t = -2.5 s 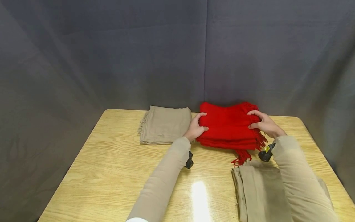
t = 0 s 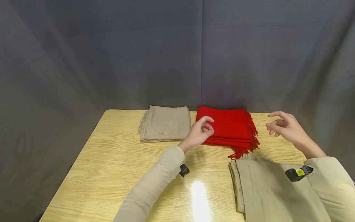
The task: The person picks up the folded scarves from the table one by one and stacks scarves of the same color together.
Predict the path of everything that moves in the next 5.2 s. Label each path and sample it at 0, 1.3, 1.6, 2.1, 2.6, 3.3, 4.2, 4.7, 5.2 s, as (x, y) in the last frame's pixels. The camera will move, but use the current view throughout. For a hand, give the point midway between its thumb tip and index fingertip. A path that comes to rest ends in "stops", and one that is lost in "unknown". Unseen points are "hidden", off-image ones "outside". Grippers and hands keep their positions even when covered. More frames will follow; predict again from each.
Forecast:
larger beige folded scarf: (279, 191) (279, 191) (279, 191) (279, 191) (279, 191) (282, 191) (284, 191) stops
left hand: (212, 126) (236, 151) (238, 162) (239, 169) (245, 174) (248, 179) (244, 175) stops
right hand: (262, 121) (289, 150) (295, 164) (305, 173) (305, 176) (301, 178) (303, 184) (308, 183) (311, 182)

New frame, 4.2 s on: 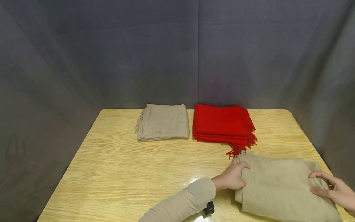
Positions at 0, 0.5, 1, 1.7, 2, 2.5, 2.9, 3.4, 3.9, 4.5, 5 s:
larger beige folded scarf: (282, 186) (284, 187) (284, 186) (285, 184) (281, 184) (276, 184) (270, 183) (261, 179) (253, 178) (242, 176) (231, 174)
left hand: (242, 172) (243, 172) (243, 171) (243, 168) (241, 167) (236, 165) (231, 164) (223, 162) (216, 162) (207, 162) (198, 161)
right hand: (299, 179) (305, 178) (308, 177) (310, 177) (308, 178) (303, 177) (297, 175) (289, 171) (280, 170) (269, 168) (258, 167)

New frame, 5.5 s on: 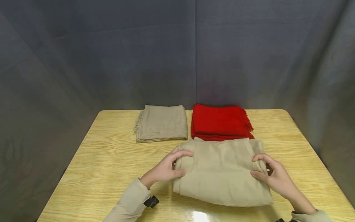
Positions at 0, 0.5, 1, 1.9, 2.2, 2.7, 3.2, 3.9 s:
larger beige folded scarf: (221, 171) (212, 171) (203, 170) (189, 176) stops
left hand: (190, 160) (183, 161) (174, 161) (166, 164) (163, 165) (154, 162) (149, 144) (145, 129)
right hand: (248, 163) (240, 163) (230, 162) (215, 167) (215, 168) (221, 161) (211, 142) (201, 126)

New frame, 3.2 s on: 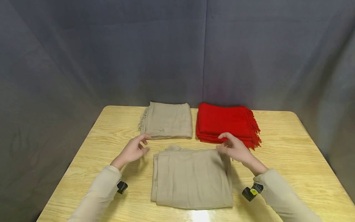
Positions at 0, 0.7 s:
left hand: (153, 142) (149, 126)
right hand: (216, 142) (207, 126)

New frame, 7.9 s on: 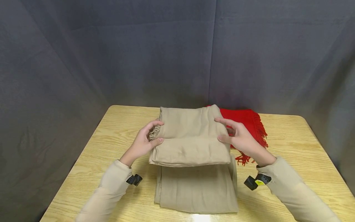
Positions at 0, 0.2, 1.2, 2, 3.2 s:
smaller beige fringed scarf: hidden (191, 139) (195, 160) (194, 173) (195, 180)

